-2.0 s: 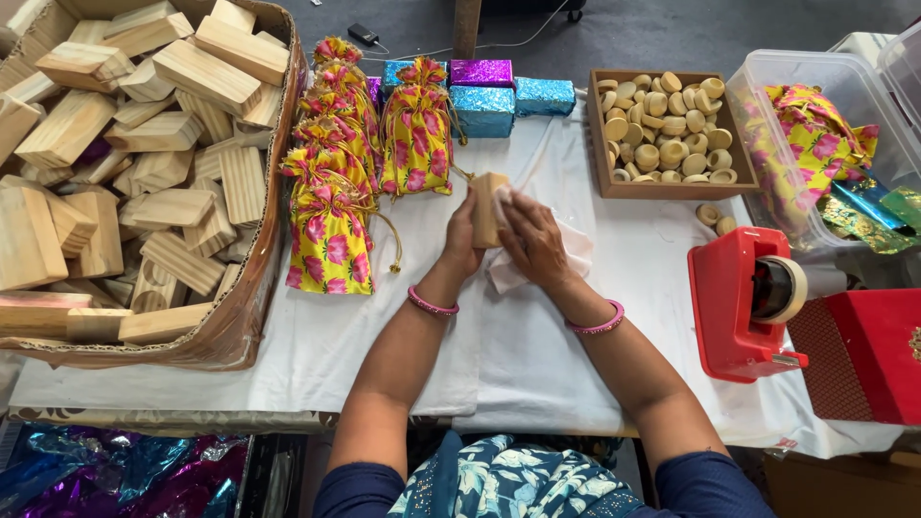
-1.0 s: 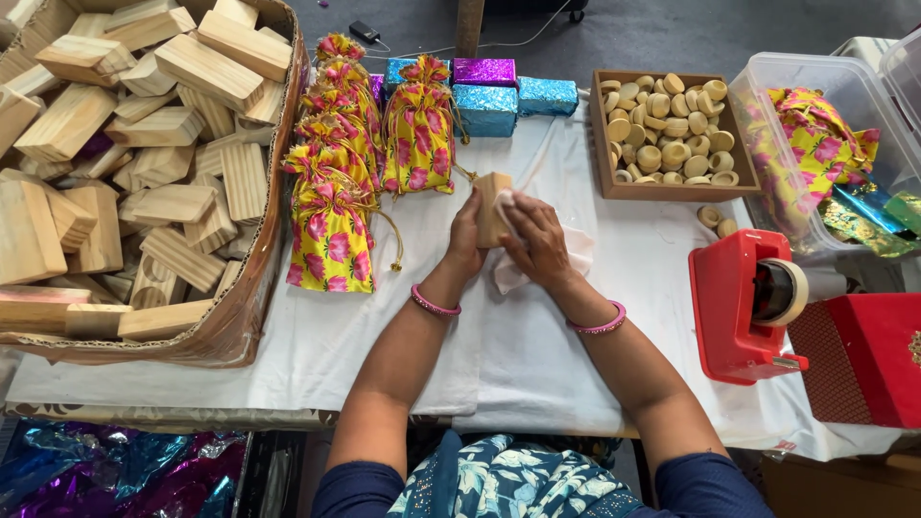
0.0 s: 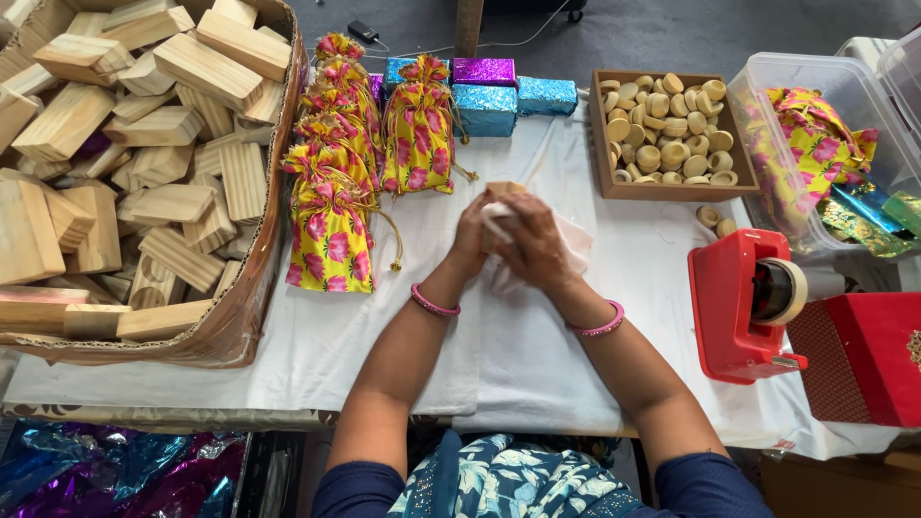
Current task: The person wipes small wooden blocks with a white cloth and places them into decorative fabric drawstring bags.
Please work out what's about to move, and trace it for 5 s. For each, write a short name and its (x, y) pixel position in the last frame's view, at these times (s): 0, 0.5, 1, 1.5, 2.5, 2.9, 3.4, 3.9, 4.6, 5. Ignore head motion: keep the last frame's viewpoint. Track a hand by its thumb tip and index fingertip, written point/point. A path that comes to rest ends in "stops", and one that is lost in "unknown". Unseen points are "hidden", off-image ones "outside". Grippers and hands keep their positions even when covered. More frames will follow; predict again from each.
small wooden block: (501, 210) (502, 205) (499, 206) (497, 213) (494, 210) (502, 221) (479, 197) (507, 241) (480, 203) (497, 203)
left hand: (486, 191)/(508, 190) (484, 196)/(493, 180) (480, 193)/(490, 183) (483, 189)/(498, 179) (477, 190)/(493, 177) (495, 197)/(510, 188) (464, 183)/(475, 175) (518, 223)/(529, 208) (460, 192)/(473, 176) (474, 193)/(483, 169)
right hand: (497, 238)/(498, 213) (507, 221)/(518, 185) (504, 225)/(513, 189) (504, 224)/(505, 192) (501, 229)/(500, 198) (505, 225)/(510, 189) (482, 260)/(475, 232) (532, 211)/(533, 192) (512, 238)/(532, 194) (492, 243)/(506, 200)

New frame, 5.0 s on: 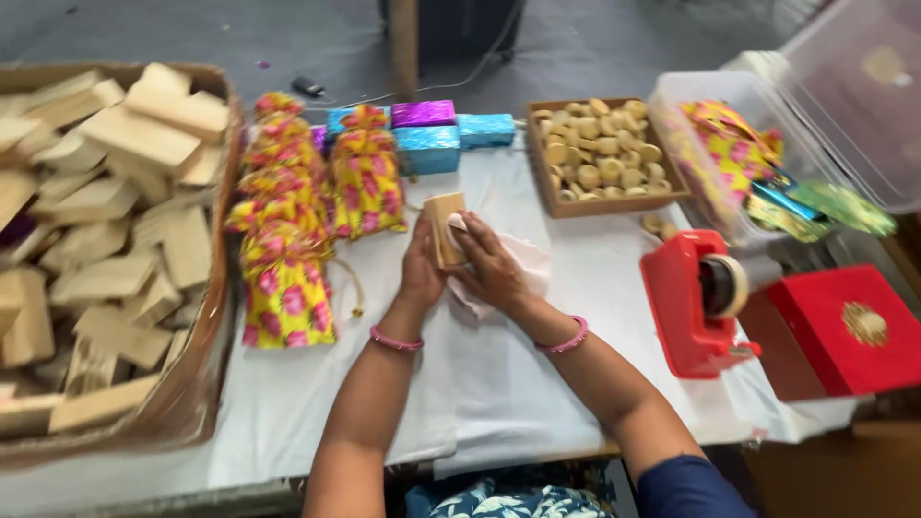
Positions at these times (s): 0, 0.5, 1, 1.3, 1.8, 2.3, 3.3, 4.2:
small wooden block: (446, 230) (451, 226) (442, 230) (442, 224) (460, 249) (473, 249) (456, 219) (449, 209)
white wiping cloth: (507, 266) (507, 266) (514, 272) (524, 273) (516, 269) (508, 270) stops
left hand: (422, 223)/(427, 200) (433, 219)/(443, 192) (417, 212)/(429, 189) (409, 212)/(429, 193) (442, 215)/(481, 199) (469, 226)/(478, 222) (443, 223)/(435, 206) (459, 222)/(422, 195)
right hand: (445, 269)/(452, 226) (443, 272)/(445, 229) (450, 275)/(451, 236) (456, 282)/(436, 262) (465, 252)/(478, 205) (480, 235)/(485, 203) (478, 240)/(494, 202) (479, 244)/(484, 220)

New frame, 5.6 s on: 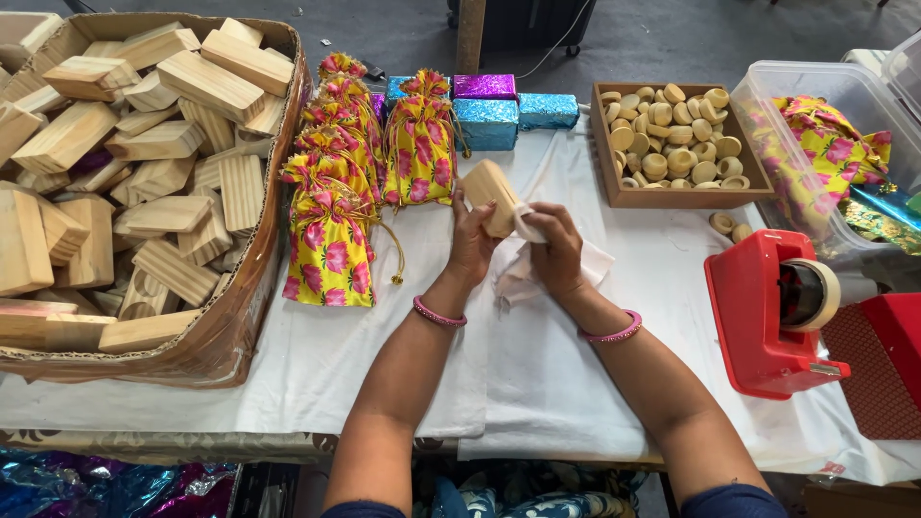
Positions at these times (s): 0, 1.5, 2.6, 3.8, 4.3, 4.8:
small wooden block: (492, 199) (493, 201) (511, 195) (492, 199) (505, 201) (503, 207)
white wiping cloth: (547, 265) (551, 260) (571, 252) (548, 265) stops
left hand: (488, 202)/(471, 176) (466, 197)/(460, 196) (483, 201)/(498, 180) (478, 202)/(489, 186) (500, 212)/(487, 185) (496, 213)/(482, 181)
right hand: (528, 227)/(525, 214) (517, 226)/(524, 197) (492, 260)/(490, 225) (507, 247)/(512, 211) (507, 236)/(532, 191) (533, 221)/(533, 194)

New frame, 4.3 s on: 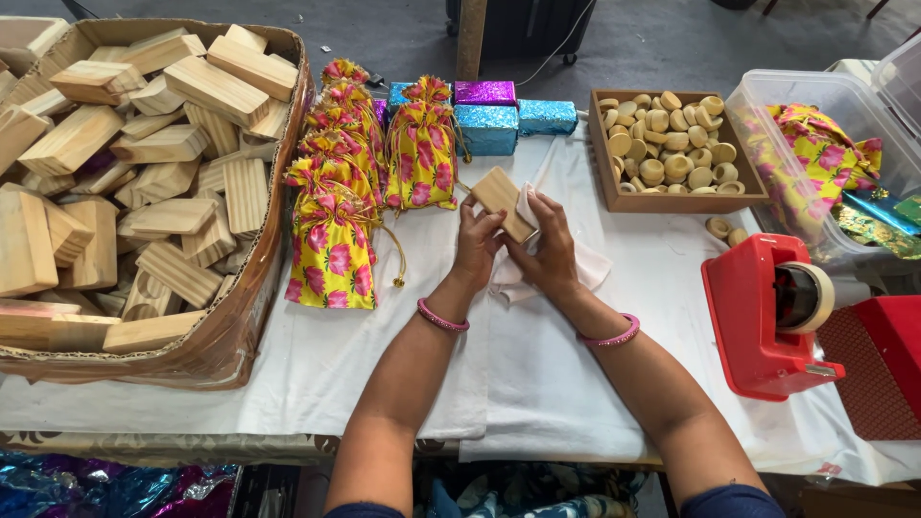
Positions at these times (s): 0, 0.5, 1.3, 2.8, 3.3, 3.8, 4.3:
small wooden block: (504, 204) (502, 210) (511, 208) (502, 202) (513, 206) (526, 219) (501, 213)
white wiping cloth: (553, 266) (549, 264) (570, 256) (576, 253) (579, 250) (547, 271) (553, 273)
left hand: (499, 215)/(486, 188) (494, 216)/(481, 185) (475, 203)/(488, 191) (464, 199)/(491, 191) (480, 206)/(498, 201) (522, 232)/(499, 199) (466, 202)/(475, 193)
right hand: (506, 239)/(530, 194) (532, 223)/(531, 197) (506, 239)/(506, 213) (506, 236)/(523, 191) (510, 236)/(542, 186) (547, 213)/(567, 180) (532, 227)/(538, 201)

